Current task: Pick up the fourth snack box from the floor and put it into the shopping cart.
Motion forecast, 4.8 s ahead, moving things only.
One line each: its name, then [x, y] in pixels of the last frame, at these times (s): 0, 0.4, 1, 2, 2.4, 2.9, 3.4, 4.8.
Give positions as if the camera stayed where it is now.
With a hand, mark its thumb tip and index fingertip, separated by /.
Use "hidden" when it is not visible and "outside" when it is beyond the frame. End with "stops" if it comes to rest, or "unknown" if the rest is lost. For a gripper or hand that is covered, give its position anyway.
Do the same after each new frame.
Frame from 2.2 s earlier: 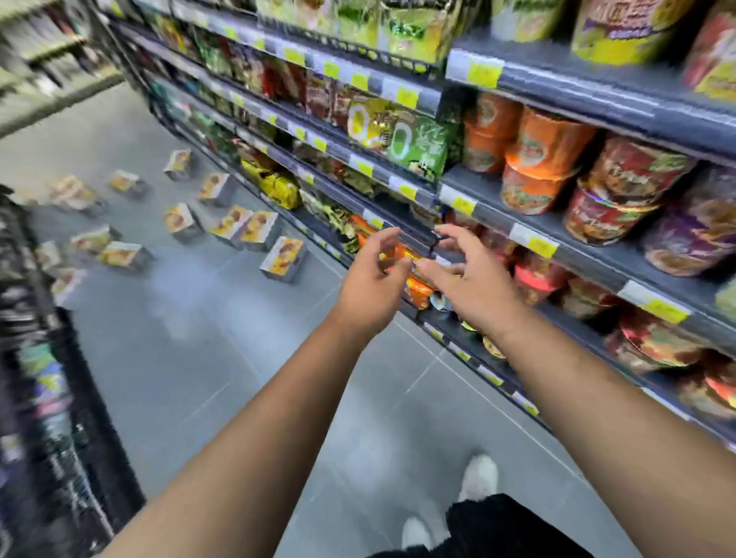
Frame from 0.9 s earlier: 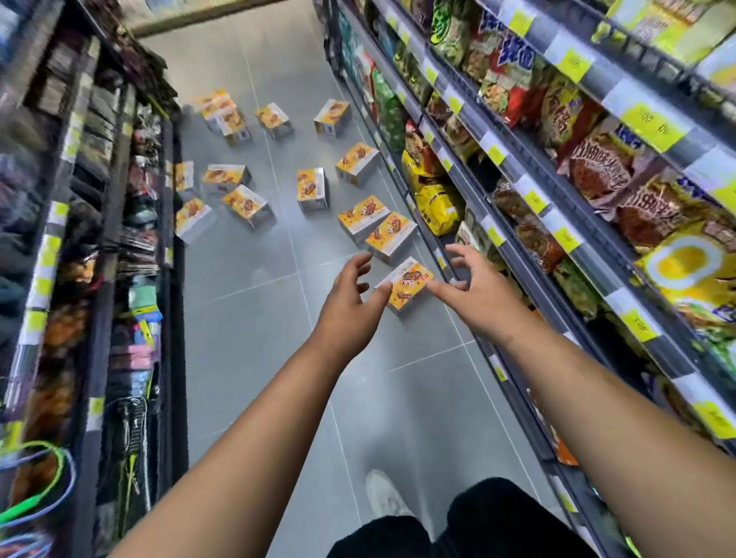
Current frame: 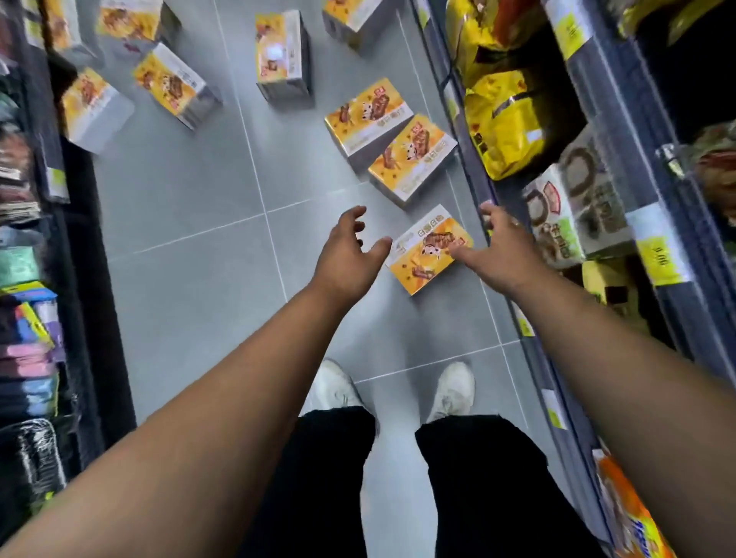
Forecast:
yellow and white snack box: [428, 250] [428, 250] [422, 245] [634, 205] hidden hidden hidden hidden
left hand: [389, 236]/[364, 207] [402, 254]/[377, 236] [402, 262]/[383, 251] [444, 192]/[394, 55] unknown
right hand: [448, 247]/[479, 209] [434, 257]/[460, 223] [435, 255]/[466, 221] [709, 332]/outside unknown

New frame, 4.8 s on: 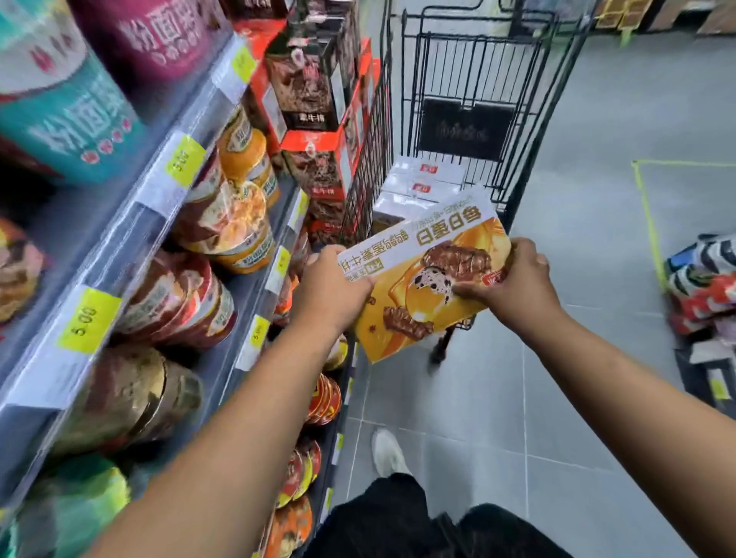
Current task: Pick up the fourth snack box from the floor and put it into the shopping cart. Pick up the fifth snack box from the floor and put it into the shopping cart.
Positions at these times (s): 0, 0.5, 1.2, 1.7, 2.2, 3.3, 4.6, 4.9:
yellow and white snack box: [425, 274] [433, 175] [426, 214] [409, 229] [410, 229] [422, 230] hidden hidden
left hand: [374, 270]/[354, 248] [394, 170]/[378, 158] [400, 214]/[390, 201] [391, 240]/[387, 229] [394, 240]/[389, 227] [304, 317]/[281, 312] unknown
right hand: [451, 279]/[498, 236] [451, 186]/[491, 181] [436, 238]/[458, 238] [419, 260]/[432, 264] [427, 259]/[447, 252] [320, 313]/[297, 286] unknown

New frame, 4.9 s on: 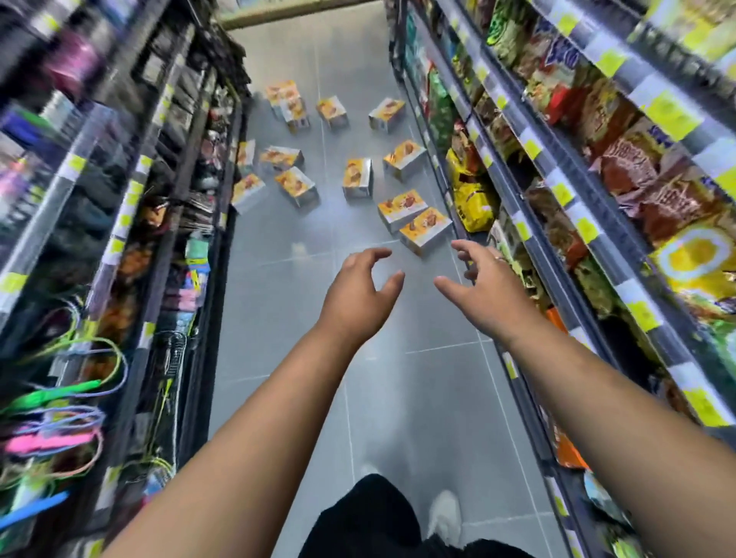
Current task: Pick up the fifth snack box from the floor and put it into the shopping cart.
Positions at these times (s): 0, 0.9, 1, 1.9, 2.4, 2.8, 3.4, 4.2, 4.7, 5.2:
yellow and white snack box: [425, 229] [425, 229] [425, 229] [425, 226] [419, 226] [410, 191] [412, 91] [470, 138] [593, 363] outside
left hand: [398, 271]/[387, 251] [385, 134]/[380, 130] [387, 138]/[381, 134] [417, 237]/[403, 230] [418, 239]/[400, 224] [406, 203]/[392, 182] [390, 99]/[379, 66] [443, 124]/[456, 72] [561, 320]/[616, 291] outside
right hand: [435, 277]/[451, 241] [417, 138]/[433, 121] [419, 140]/[433, 125] [423, 232]/[431, 213] [418, 230]/[429, 209] [411, 196]/[430, 176] [410, 97]/[445, 70] [448, 140]/[519, 138] [588, 383]/[624, 458] outside

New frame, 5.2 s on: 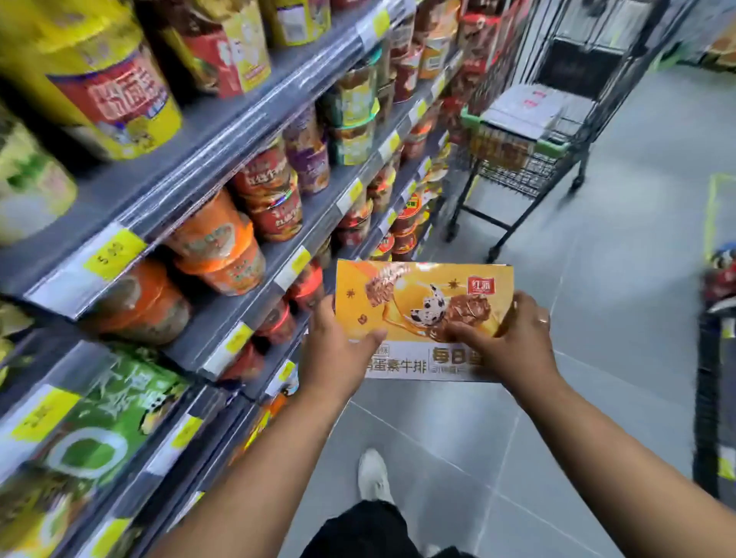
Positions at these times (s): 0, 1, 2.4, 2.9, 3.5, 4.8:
yellow and white snack box: [424, 320] [569, 94] [521, 108] [508, 137] [500, 149] [549, 38]
left hand: [387, 329]/[345, 301] [509, 38]/[524, 74] [509, 95]/[492, 83] [496, 116]/[481, 109] [486, 130]/[472, 127] [477, 2]/[465, 5]
right hand: [448, 323]/[490, 300] [652, 61]/[623, 78] [540, 104]/[561, 101] [531, 135]/[544, 134] [517, 144]/[532, 147] outside

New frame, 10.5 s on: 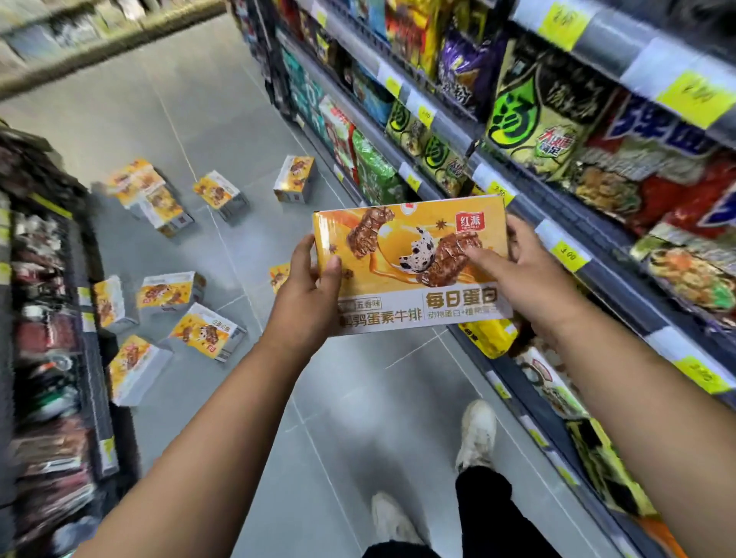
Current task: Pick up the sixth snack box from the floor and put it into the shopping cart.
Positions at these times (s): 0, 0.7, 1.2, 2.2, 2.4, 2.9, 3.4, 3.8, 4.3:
yellow and white snack box: [412, 265] outside hidden hidden hidden hidden hidden hidden hidden
left hand: [336, 256]/[322, 233] outside unknown
right hand: [473, 249]/[492, 219] outside unknown

